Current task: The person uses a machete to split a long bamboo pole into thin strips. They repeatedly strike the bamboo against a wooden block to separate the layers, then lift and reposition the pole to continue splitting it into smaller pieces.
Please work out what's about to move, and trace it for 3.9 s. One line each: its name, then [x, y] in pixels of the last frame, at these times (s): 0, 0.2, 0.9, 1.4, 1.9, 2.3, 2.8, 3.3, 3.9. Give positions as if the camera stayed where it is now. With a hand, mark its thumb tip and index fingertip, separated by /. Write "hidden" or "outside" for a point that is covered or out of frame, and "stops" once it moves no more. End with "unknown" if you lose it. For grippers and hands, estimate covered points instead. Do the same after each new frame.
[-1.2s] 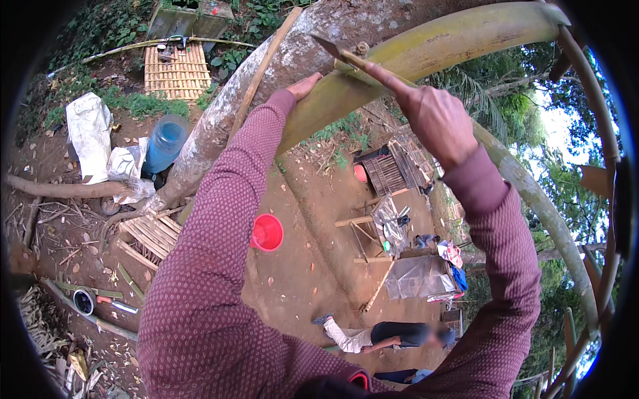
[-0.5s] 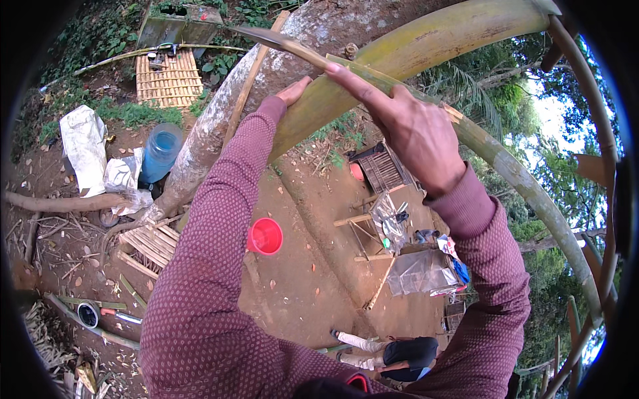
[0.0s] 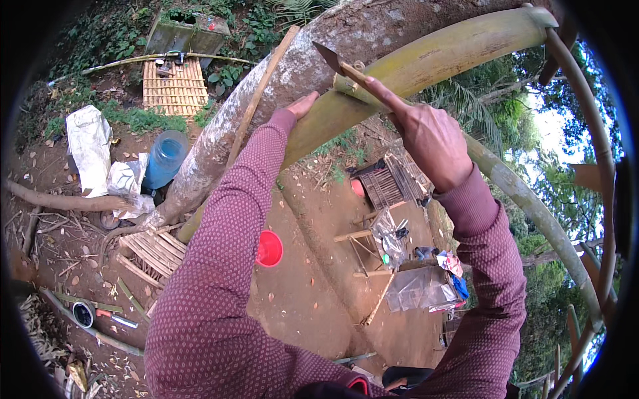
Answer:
small hatchet with wooden handle: [355, 76] [319, 49] [317, 93] [347, 94] [333, 91] [366, 104] [358, 91] [376, 280] [245, 374]
left hand: [314, 93]/[318, 99] [316, 97]/[322, 107] [312, 97]/[319, 105] [312, 96]/[318, 104] [310, 98]/[316, 106] [307, 98]/[313, 106] [303, 98]/[309, 106] [342, 79]/[345, 71] [491, 153]/[478, 129]
right hand: [399, 112]/[372, 71] [393, 115]/[371, 75] [385, 145]/[360, 111] [387, 143]/[360, 103] [386, 154]/[370, 115] [392, 154]/[376, 112] [386, 140]/[377, 101] [362, 293]/[369, 285] [229, 373]/[221, 376]

